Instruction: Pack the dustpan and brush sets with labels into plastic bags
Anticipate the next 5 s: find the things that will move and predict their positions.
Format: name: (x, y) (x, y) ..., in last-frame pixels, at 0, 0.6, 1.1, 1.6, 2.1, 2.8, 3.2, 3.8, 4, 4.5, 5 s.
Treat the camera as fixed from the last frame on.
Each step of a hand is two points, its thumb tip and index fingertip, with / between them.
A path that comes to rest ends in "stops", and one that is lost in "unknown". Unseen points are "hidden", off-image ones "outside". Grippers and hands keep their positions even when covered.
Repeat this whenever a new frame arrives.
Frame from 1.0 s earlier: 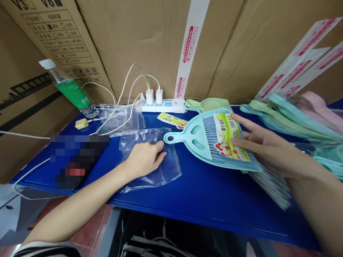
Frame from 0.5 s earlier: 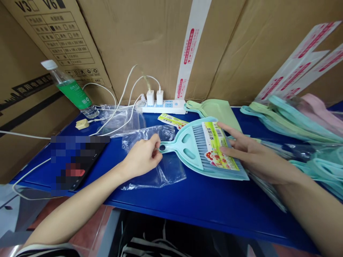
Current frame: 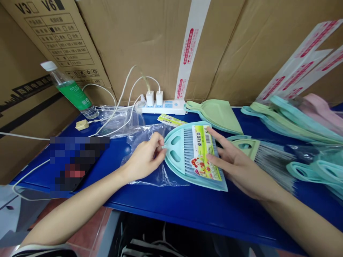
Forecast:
light blue dustpan and brush set: (188, 153) (183, 152) (180, 155) (178, 155) (170, 153) (156, 151) (158, 151) (160, 152) (161, 153) (158, 151) (158, 152)
clear plastic bag: (158, 163) (158, 161) (163, 160) (166, 161) (168, 161) stops
yellow-green paper label: (205, 153) (201, 151) (200, 154) (196, 156) (187, 155) (172, 154) (174, 155) (172, 156) (172, 156) (170, 154) (170, 154)
left hand: (165, 149)/(162, 149) (125, 137)/(129, 138) (141, 140)/(141, 148) (142, 143)/(140, 151) (134, 141)/(135, 145) (124, 136)/(125, 139) (124, 137)/(125, 138) (128, 136)/(128, 139) (127, 136)/(128, 138) (124, 136)/(126, 138) (124, 137)/(125, 139)
right hand: (205, 150)/(206, 127) (200, 149)/(205, 128) (198, 152)/(199, 131) (199, 150)/(197, 133) (198, 153)/(197, 135) (198, 154)/(186, 147) (198, 156)/(186, 147) (190, 160)/(182, 150) (189, 160)/(180, 148) (189, 163)/(184, 148) (190, 164)/(185, 150)

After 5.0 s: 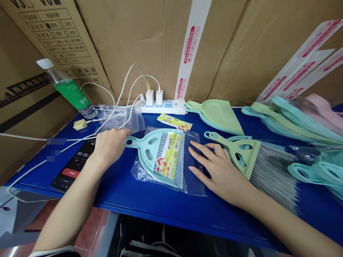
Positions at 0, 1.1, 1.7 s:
light blue dustpan and brush set: (158, 153) (159, 154) (158, 163)
clear plastic bag: (170, 163) (171, 164) (169, 175)
yellow-green paper label: (169, 156) (170, 157) (168, 167)
left hand: (123, 137)/(124, 139) (134, 147)/(146, 143) (141, 143)/(158, 144)
right hand: (190, 165)/(185, 151) (190, 167)/(186, 152) (201, 155)/(196, 146)

